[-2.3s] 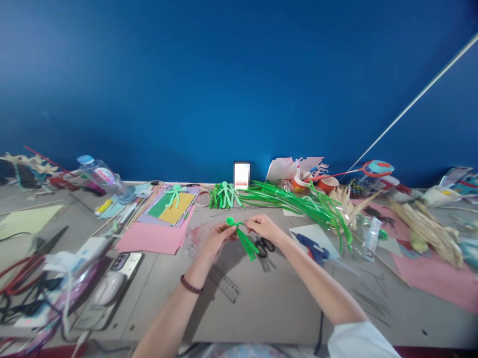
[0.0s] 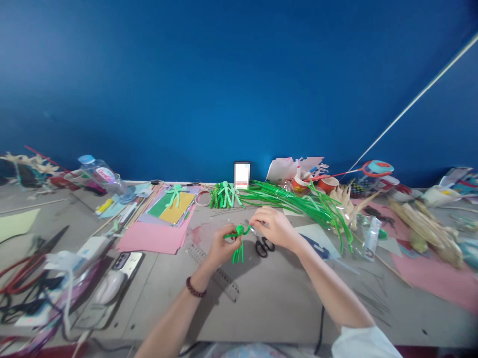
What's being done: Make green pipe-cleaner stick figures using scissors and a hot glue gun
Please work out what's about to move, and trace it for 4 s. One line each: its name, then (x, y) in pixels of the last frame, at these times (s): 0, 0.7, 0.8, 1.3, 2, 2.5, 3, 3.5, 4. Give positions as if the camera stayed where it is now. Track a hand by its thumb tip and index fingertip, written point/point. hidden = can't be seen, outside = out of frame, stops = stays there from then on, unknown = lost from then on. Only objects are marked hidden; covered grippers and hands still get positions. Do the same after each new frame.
green pipe-cleaner stick figure: (239, 240) (236, 231) (237, 231) (239, 237) (234, 230) (239, 235) (233, 229) (237, 233) (232, 230)
left hand: (242, 237)/(243, 237) (235, 227)/(231, 225) (234, 226)/(233, 227) (239, 232)/(237, 232) (234, 226)/(233, 226) (240, 233)/(240, 234) (234, 227)/(235, 227) (239, 231)/(238, 233) (235, 227)/(235, 228)
right hand: (253, 221)/(250, 226) (248, 224)/(247, 231) (249, 221)/(248, 228) (247, 222)/(246, 226) (245, 230)/(246, 234) (249, 219)/(248, 222) (244, 232)/(246, 235) (249, 220)/(248, 224) (248, 230)/(246, 234)

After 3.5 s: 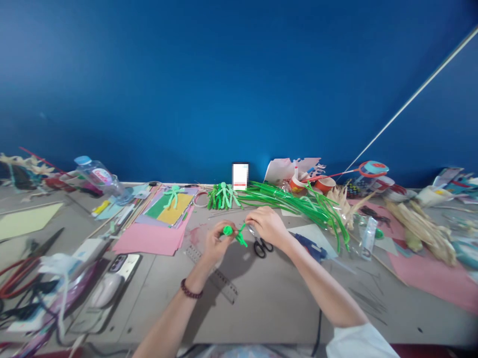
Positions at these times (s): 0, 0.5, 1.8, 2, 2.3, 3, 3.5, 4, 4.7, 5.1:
right hand: (247, 221)/(246, 225) (246, 231)/(244, 235) (247, 226)/(244, 230) (244, 233)/(243, 238) (246, 233)/(247, 237) (242, 234)/(245, 238) (247, 225)/(247, 229) (242, 235)/(244, 239) (250, 222)/(250, 226) (244, 235)/(247, 240)

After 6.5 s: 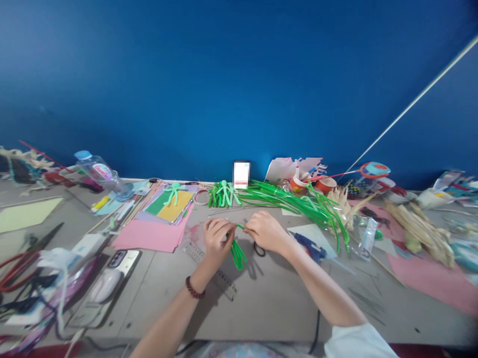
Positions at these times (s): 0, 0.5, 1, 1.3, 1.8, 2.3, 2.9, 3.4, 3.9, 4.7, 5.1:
green pipe-cleaner stick figure: (235, 247) (238, 251) (236, 247) (237, 248) (238, 250) (238, 246) (243, 245) (239, 240) (235, 233) (236, 234) (238, 236)
black-handled scissors: (258, 248) (258, 248) (258, 248) (258, 248) (258, 248) (258, 248) (258, 248) (258, 248) (256, 240) (262, 227) (255, 231)
left hand: (233, 228)/(237, 227) (239, 235)/(245, 234) (232, 228)/(236, 228) (235, 234)/(244, 230) (238, 232)/(242, 232) (242, 232)/(243, 232) (243, 233)/(246, 237) (240, 231)/(236, 230) (231, 223)/(230, 226) stops
right hand: (246, 230)/(247, 234) (252, 223)/(250, 228) (244, 235)/(247, 241) (249, 228)/(251, 235) (253, 218)/(251, 222) (249, 219)/(246, 223) (249, 221)/(246, 225) (255, 219)/(249, 208) (257, 245)/(260, 239) (265, 232)/(266, 230) (254, 241)/(253, 232)

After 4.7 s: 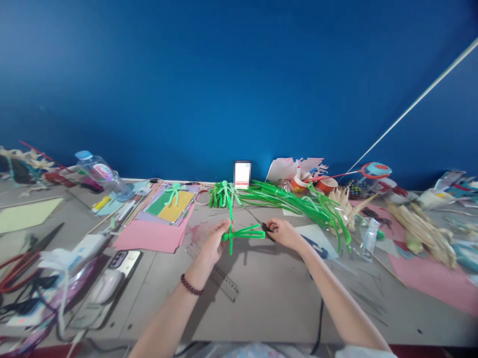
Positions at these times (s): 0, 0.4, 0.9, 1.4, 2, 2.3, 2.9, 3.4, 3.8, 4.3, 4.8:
green pipe-cleaner stick figure: (238, 235) (240, 236) (244, 240) (245, 241) (245, 243) (243, 239) (241, 238) (241, 232) (240, 226) (246, 229) (245, 233)
black-handled scissors: (264, 228) (257, 232) (255, 236) (254, 238) (253, 239) (259, 225) (260, 226) (261, 232) stops
left hand: (232, 222)/(231, 223) (234, 225)/(232, 225) (240, 228)/(238, 232) (241, 229)/(238, 231) (242, 232)/(239, 232) (239, 229)/(238, 229) (234, 228)/(234, 227) unknown
right hand: (266, 233)/(268, 231) (255, 242)/(255, 232) (257, 241)/(257, 240) (258, 245)/(259, 248) (255, 248)/(258, 252) (259, 233)/(262, 236) (265, 231)/(265, 231) (274, 222)/(267, 215) (250, 235)/(244, 225) (252, 220)/(251, 220) (249, 225)/(247, 226)

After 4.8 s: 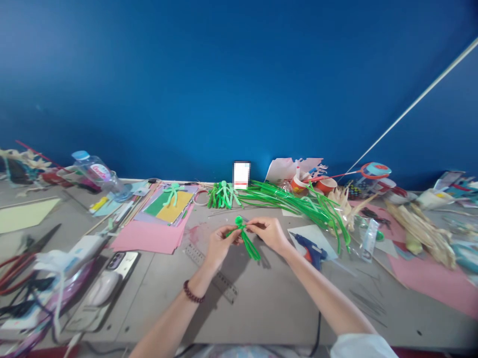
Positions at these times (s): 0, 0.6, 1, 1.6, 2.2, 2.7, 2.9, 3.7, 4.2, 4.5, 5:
green pipe-cleaner stick figure: (243, 234) (243, 232) (246, 236) (243, 230) (246, 236) (250, 230) (250, 230) (253, 231) (246, 234) (246, 232) (243, 230)
left hand: (243, 231)/(240, 230) (241, 230)/(238, 226) (242, 233)/(242, 233) (235, 225)/(243, 225) (248, 237)/(251, 237) (253, 246)/(250, 239) (253, 245)/(251, 239) (251, 242)/(252, 247) (246, 234)/(248, 243) (247, 237)/(245, 245) (243, 236)/(240, 242)
right hand: (248, 226)/(246, 226) (247, 227)/(244, 225) (251, 227)/(246, 230) (252, 222)/(248, 222) (246, 228)/(247, 233) (249, 222)/(250, 224) (250, 221)/(250, 223) (252, 221)/(253, 226) (246, 228)/(247, 230) (246, 227)/(247, 231) (245, 232)/(243, 236)

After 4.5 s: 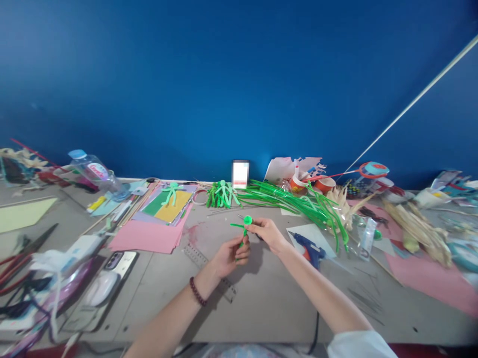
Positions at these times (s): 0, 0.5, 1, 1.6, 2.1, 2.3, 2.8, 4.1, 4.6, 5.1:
green pipe-cleaner stick figure: (245, 232) (242, 229) (243, 229) (222, 213) (210, 211) (210, 211) (213, 211) (232, 224) stops
short green pipe cleaner: hidden hidden hidden hidden hidden (225, 202) (240, 198) (244, 223) (242, 226) (240, 226)
left hand: (245, 237)/(244, 244) (242, 235)/(238, 241) (243, 236)/(242, 242) (225, 223)/(222, 227) (212, 217)/(209, 221) (213, 218)/(209, 221) (215, 215)/(216, 219) (231, 222)/(231, 235) (229, 224)/(231, 231) (228, 223)/(231, 227)
right hand: (244, 226)/(246, 230) (244, 231)/(242, 235) (244, 231)/(241, 232) (248, 217)/(245, 217) (225, 206)/(226, 204) (223, 203)/(223, 203) (237, 203)/(235, 204) (239, 223)/(237, 224) (236, 226)/(235, 228) (236, 226)/(231, 223)

